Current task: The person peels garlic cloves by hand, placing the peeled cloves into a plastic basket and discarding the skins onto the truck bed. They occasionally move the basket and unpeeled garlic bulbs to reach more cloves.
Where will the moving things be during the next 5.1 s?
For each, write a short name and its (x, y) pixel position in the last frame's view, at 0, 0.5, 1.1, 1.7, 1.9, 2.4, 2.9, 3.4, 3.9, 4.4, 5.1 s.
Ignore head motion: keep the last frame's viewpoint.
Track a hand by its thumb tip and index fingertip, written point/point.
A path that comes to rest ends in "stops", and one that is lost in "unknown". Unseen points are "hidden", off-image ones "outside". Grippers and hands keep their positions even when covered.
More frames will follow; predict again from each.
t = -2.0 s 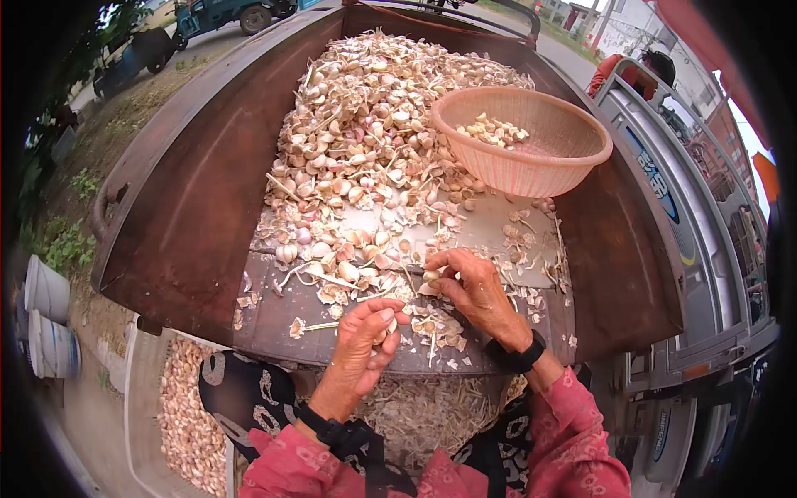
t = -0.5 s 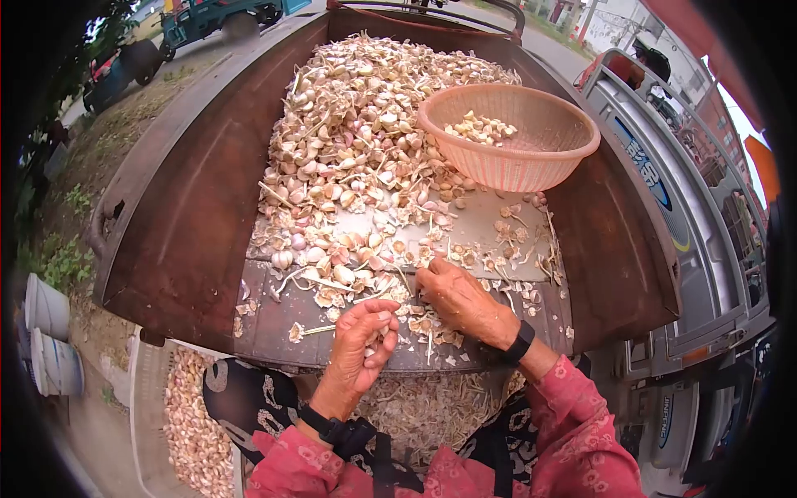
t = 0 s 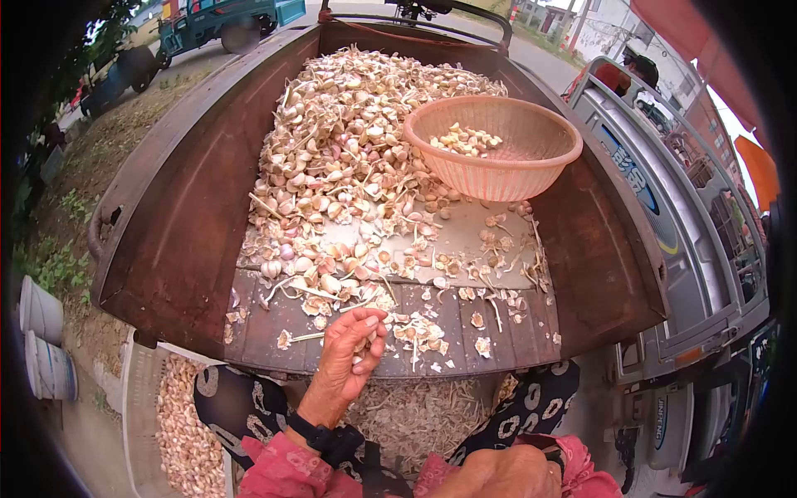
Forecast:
handful of garlic cloves: (364, 345) (382, 339) (384, 324) (368, 324) (363, 329) (364, 335) (365, 335) (355, 346) (342, 344) (182, 408) hidden
left hand: (373, 320)/(379, 314) (366, 291)/(402, 311) (373, 292)/(400, 295) (355, 289)/(378, 288) (356, 296)/(371, 299) (363, 305)/(377, 302) (365, 307)/(376, 307) (356, 318)/(366, 313) (339, 312)/(353, 308) (159, 389)/(169, 370) (375, 334)/(377, 307)
right hand: outside (403, 346)/(395, 327) (408, 277)/(406, 266) (381, 264)/(375, 253) (363, 249)/(364, 245) (410, 269)/(395, 261) outside (437, 201)/(431, 174) (371, 284)/(373, 275) (372, 296)/(372, 288) (371, 347)/(374, 331)

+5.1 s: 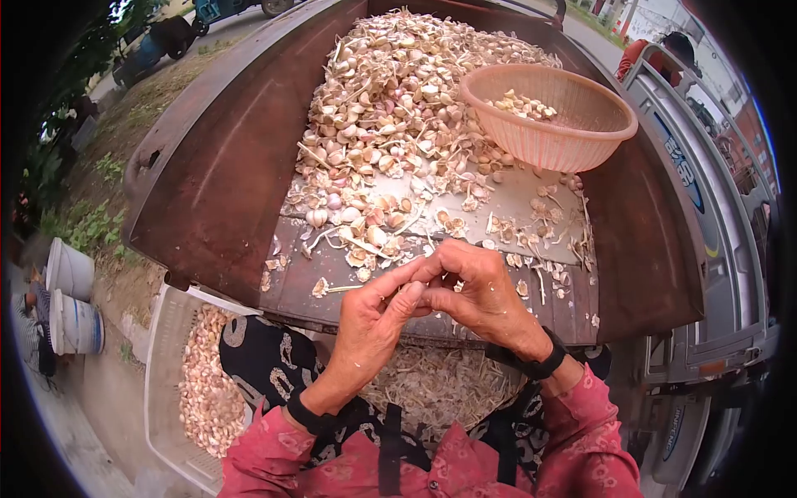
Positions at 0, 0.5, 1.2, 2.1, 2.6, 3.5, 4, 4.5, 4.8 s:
handful of garlic cloves: hidden hidden (350, 284) hidden hidden (386, 316) (396, 320) (338, 274) (329, 269)
left hand: (423, 286)/(427, 260) (376, 248)/(405, 248) (344, 251)/(363, 257) outside outside (408, 316)/(406, 302) (396, 286)/(406, 282) (347, 241)/(365, 241) (333, 234)/(343, 233)
right hand: (417, 300)/(422, 284) (412, 284)/(410, 265) (382, 236)/(381, 224) outside outside (437, 319)/(429, 292) (424, 303)/(418, 272) (523, 108)/(524, 71) (384, 216)/(380, 202)

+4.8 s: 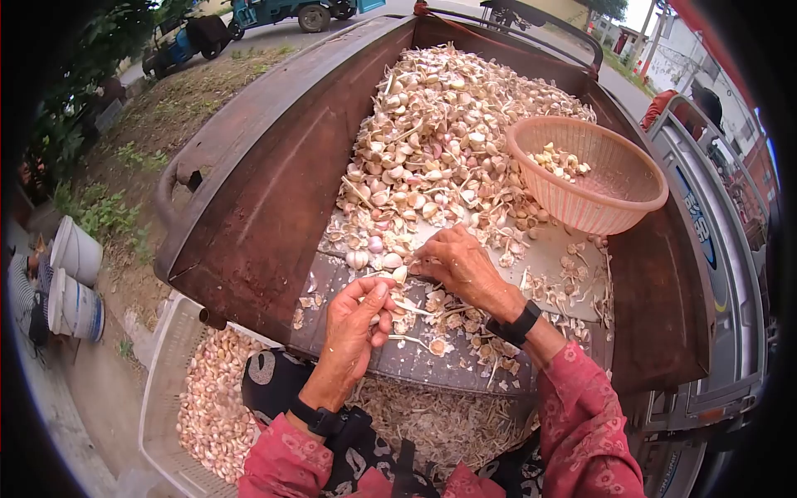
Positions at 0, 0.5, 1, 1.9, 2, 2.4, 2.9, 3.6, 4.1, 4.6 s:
handful of garlic cloves: (375, 320) hidden hidden (391, 325) (385, 325) (398, 326) (366, 325) (379, 329) (405, 354) (394, 336)
garlic clove: hidden hidden hidden hidden hidden hidden hidden hidden (429, 329) (404, 322)
left hand: (383, 285)/(391, 284) (436, 366)/(431, 338) outside (387, 301)/(399, 299) (382, 299)/(395, 297) (390, 296)/(410, 296) (363, 295)/(369, 293) (376, 299)/(382, 296) (405, 315)/(428, 312) (388, 300)/(406, 309)
right hand: (430, 268)/(427, 254) (455, 363)/(454, 344) outside (438, 268)/(438, 261) (437, 272)/(437, 260) (444, 290)/(436, 282) (411, 286)/(407, 273) outside (432, 339)/(444, 322) (417, 309)/(424, 289)

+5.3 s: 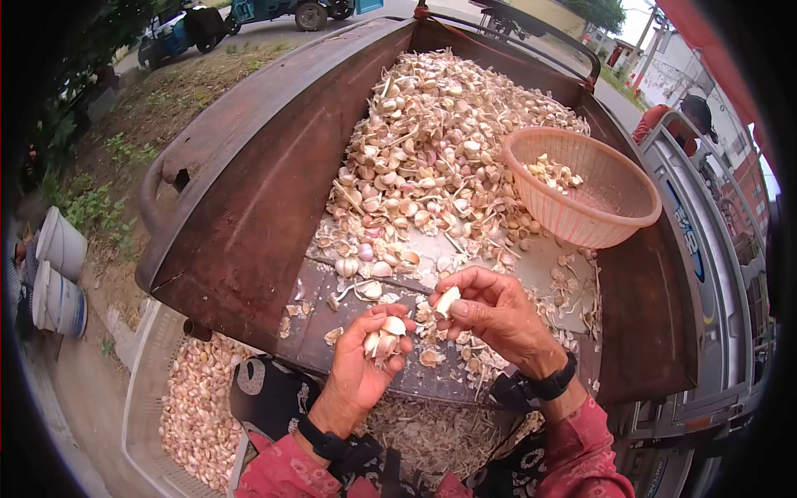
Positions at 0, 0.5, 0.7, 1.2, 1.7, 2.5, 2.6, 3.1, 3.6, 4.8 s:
handful of garlic cloves: (384, 339) (387, 340) (386, 342) (378, 337) (382, 344) (393, 340) (389, 336) (387, 340) (222, 396) hidden
garlic clove: (447, 300) (518, 408) (563, 482) hidden hidden hidden hidden hidden hidden hidden
left hand: (378, 314)/(398, 309) (382, 312)/(396, 317) (386, 318)/(391, 315) (383, 316)/(389, 304) (387, 319)/(398, 311) (384, 305)/(409, 311) (383, 306)/(404, 311) (382, 305)/(402, 305) (192, 375)/(214, 374) (389, 283)/(391, 267)
right hand: (458, 308)/(440, 290) outside (591, 466)/(571, 433) (461, 255)/(453, 244) (482, 453)/(469, 438) (426, 282)/(418, 269) (419, 257)/(416, 249) (432, 272)/(424, 264) (396, 270)/(398, 259) (505, 320)/(483, 315)

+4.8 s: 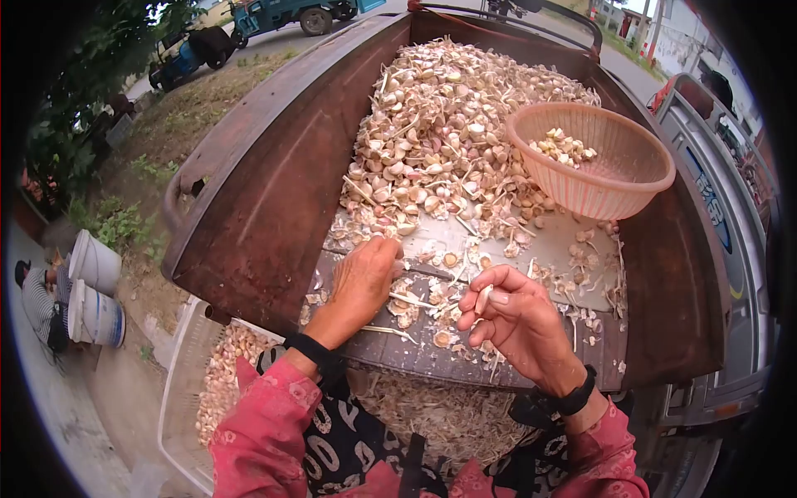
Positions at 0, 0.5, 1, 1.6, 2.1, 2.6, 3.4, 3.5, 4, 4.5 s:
handful of garlic cloves: hidden hidden hidden hidden hidden (404, 401) (367, 476) (361, 487) (412, 314) (390, 315)
left hand: (398, 267)/(399, 252) outside unknown
right hand: (496, 294)/(474, 290) (398, 248)/(404, 237) unknown

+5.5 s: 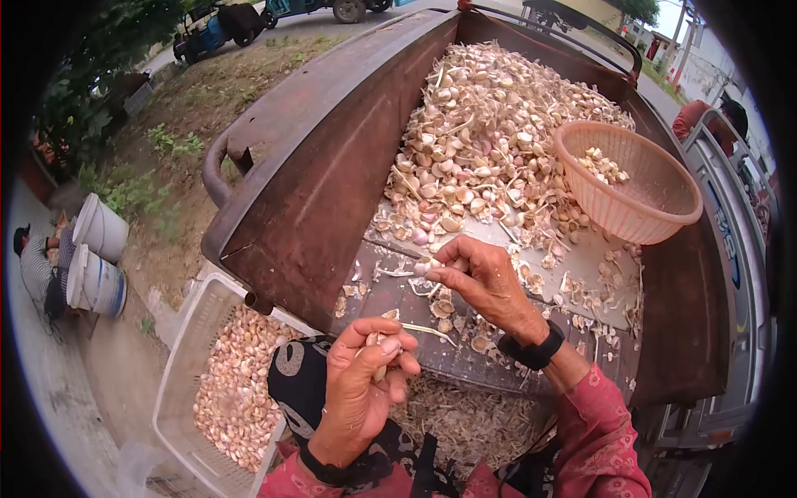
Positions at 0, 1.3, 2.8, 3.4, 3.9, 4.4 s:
handful of garlic cloves: (379, 349) (469, 322) hidden (475, 321) (441, 315) (441, 306)
garlic clove: (425, 268) (501, 315) hidden (505, 319) (520, 307) hidden
left hand: (388, 339)/(398, 324) (491, 312)/(495, 306) outside (490, 315)/(496, 312) (449, 281)/(456, 283) (434, 276)/(454, 272)
right hand: (434, 277)/(444, 269) (522, 297)/(504, 304) outside (520, 315)/(504, 320) (533, 292)/(517, 313) (463, 264)/(459, 252)

